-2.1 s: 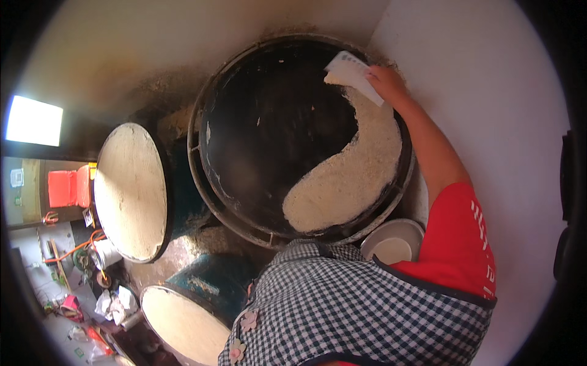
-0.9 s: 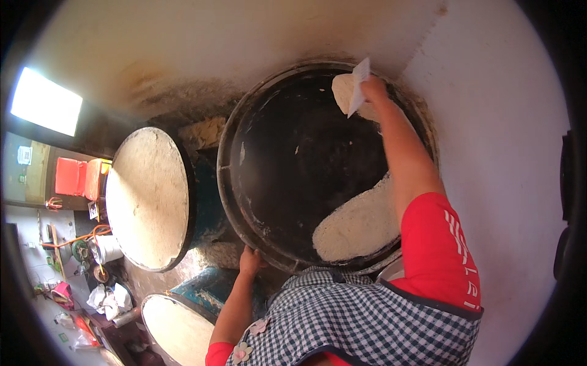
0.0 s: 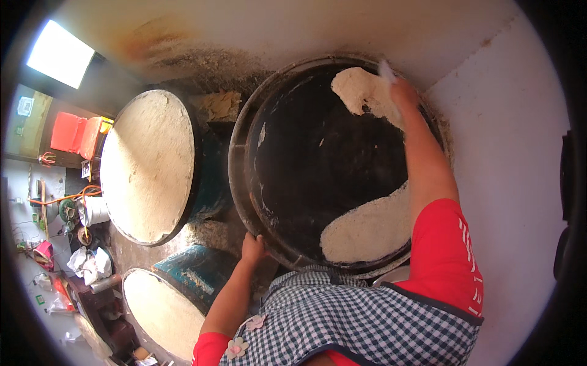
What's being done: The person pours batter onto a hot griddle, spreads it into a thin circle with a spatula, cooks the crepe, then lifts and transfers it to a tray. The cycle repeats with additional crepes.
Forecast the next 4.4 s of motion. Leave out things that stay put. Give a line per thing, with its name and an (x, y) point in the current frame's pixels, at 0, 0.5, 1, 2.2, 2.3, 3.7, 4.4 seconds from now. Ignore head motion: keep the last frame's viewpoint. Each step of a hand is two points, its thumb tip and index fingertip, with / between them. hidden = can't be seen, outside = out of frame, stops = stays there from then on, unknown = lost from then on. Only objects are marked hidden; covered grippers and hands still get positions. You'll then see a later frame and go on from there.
white slotted plastic scraper: (387, 73) (384, 72) (344, 64) (283, 96) (284, 97) (291, 198) (285, 181)
left hand: (260, 235)/(256, 234) (261, 236)/(257, 235) (261, 236)/(256, 234) (262, 237)/(250, 228) (262, 238)/(249, 227) (267, 262)/(266, 246) (271, 265)/(265, 248)
right hand: (393, 86)/(393, 84) (386, 76)/(388, 79) (352, 78)/(353, 78) (302, 112)/(306, 111) (299, 105)/(304, 104) (302, 196)/(303, 190) (297, 175)/(297, 175)

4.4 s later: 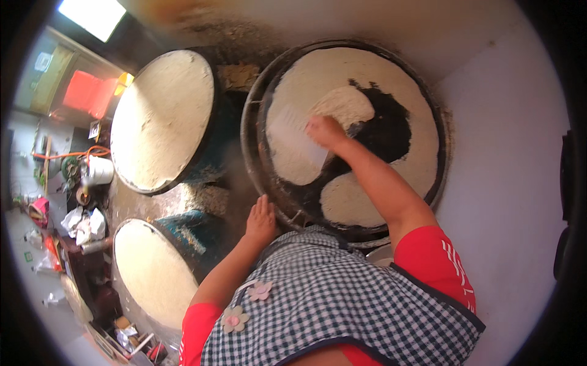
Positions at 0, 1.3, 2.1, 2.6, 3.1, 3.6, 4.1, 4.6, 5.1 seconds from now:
white slotted plastic scraper: (299, 135) (403, 99) (399, 134) (365, 125) (374, 129) (383, 136) (387, 158) (353, 159) (293, 174)
left hand: (273, 221)/(270, 203) (275, 218)/(255, 194) (269, 203)/(269, 203) (268, 209)/(257, 190) (268, 234)/(268, 219) (248, 229)/(247, 219) (254, 236)/(255, 229) (247, 241)/(246, 232) (251, 274)/(247, 265)
right hand: (311, 131)/(311, 132) (413, 98)/(411, 98) (420, 145)/(416, 139) (376, 137)/(375, 137) (380, 139)/(383, 139) (393, 153)/(394, 150) (389, 171)/(390, 172) (364, 177)/(366, 174) (321, 165)/(315, 165)

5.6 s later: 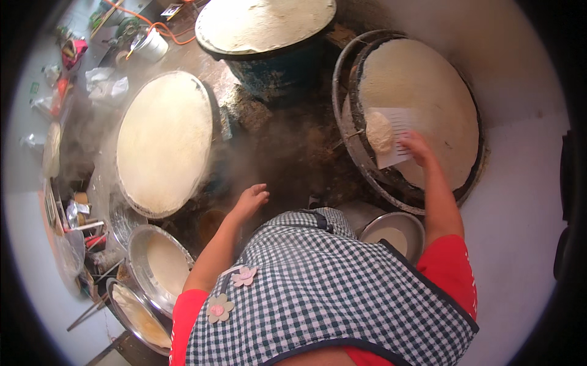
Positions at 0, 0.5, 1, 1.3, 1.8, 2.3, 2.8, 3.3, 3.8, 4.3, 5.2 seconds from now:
white slotted plastic scraper: (393, 135) (173, 234) (190, 235) (179, 211) (413, 153) (429, 147) (422, 139) (420, 114) (430, 109) (412, 234) hidden
left hand: (266, 194)/(265, 186) (214, 253)/(215, 245) (211, 271)/(204, 263) (214, 261)/(210, 253) (212, 260)/(210, 259) (216, 238)/(216, 237) (250, 193)/(251, 188) (227, 231)/(227, 228) (232, 234)/(231, 231) (239, 229)/(238, 223) (239, 271)/(245, 270)
right hand: (400, 141)/(399, 135) (173, 230)/(171, 226) (194, 231)/(193, 229) (194, 206)/(190, 205) (419, 160)/(421, 156) (425, 157)/(426, 153) (432, 151)/(431, 153) (417, 123)/(418, 119) (432, 121)/(432, 123) (421, 230)/(421, 228) (301, 222)/(300, 217)

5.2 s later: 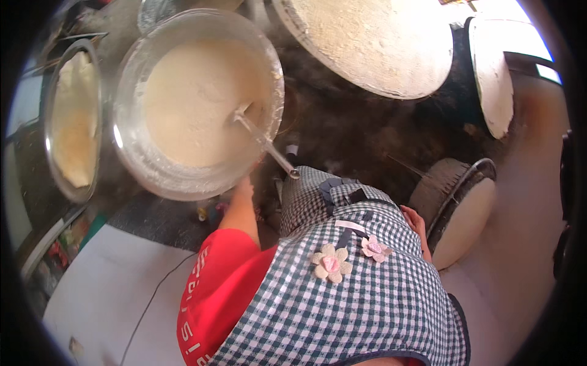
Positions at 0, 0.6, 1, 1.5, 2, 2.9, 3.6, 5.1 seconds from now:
yellow scraper with metal blade: hidden (345, 149) (444, 133) (474, 141) (452, 103) (491, 137) (484, 26) (480, 112)
left hand: (245, 166)/(247, 169) (330, 154)/(333, 154) (442, 129)/(436, 136) (459, 117)/(456, 127) (474, 89)/(467, 89) (480, 66)/(473, 67) (481, 52)/(474, 52) (492, 82)/(494, 81)
right hand: (402, 213)/(400, 207) (393, 179)/(395, 158) (447, 150)/(450, 140) (479, 145)/(476, 146) (462, 106)/(461, 109) (494, 136)/(491, 137) (488, 30)/(486, 29) (487, 117)/(482, 113)

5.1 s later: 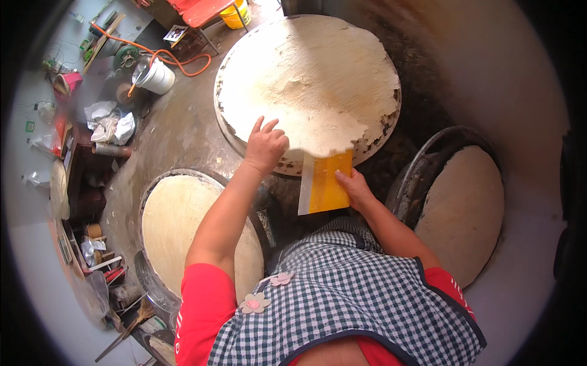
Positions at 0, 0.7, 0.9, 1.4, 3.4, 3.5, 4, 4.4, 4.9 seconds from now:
yellow scraper with metal blade: (326, 181) (357, 140) (352, 121) (354, 129) (346, 100) (325, 138) (222, 304) (211, 333) (202, 343)
large thin round crepe: (308, 87) (327, 63) (325, 59) (328, 60) (274, 8) (218, 79) (145, 331) (158, 355) (183, 365)
left hand: (284, 145)/(284, 141) (309, 76)/(310, 83) (299, 76)/(302, 83) (301, 63)/(299, 67) (126, 28)/(143, 2) (105, 289)/(91, 250) outside outside outside
right hand: (336, 173)/(333, 169) (367, 156)/(361, 143) (369, 130)/(361, 118) (372, 147)/(373, 138) (362, 103)/(357, 97) (343, 143)/(339, 137) (232, 312)/(229, 301) (217, 337)/(216, 329) (208, 348)/(207, 342)

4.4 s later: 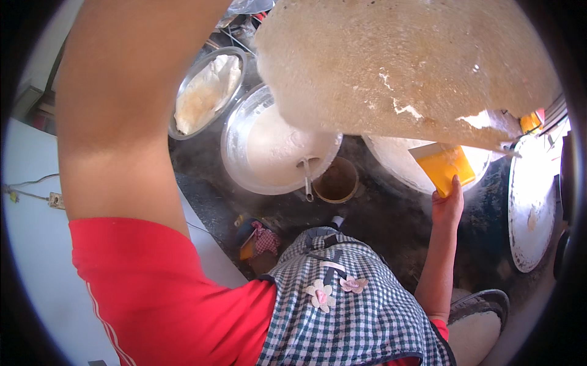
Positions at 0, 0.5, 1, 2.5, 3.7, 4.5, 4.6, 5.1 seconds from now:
yellow scraper with metal blade: (443, 166) (395, 144) (366, 140) (357, 161) (355, 158) (425, 228) (440, 247) (474, 275)
large thin round crepe: (399, 69) (272, 98) (207, 84) (210, 95) (206, 104) (227, 101) stops
left hand: outside outside (148, 87)/(151, 86) (213, 111)/(213, 113) (226, 130)/(227, 131) (287, 145)/(289, 137) (323, 166)/(328, 157) (426, 250)/(434, 244)
right hand: (457, 178)/(452, 172) (408, 157)/(406, 153) (378, 146)/(379, 145) (364, 169)/(368, 164) (363, 162)/(367, 158) (427, 241)/(430, 233) (437, 259)/(442, 251) (471, 285)/(474, 280)

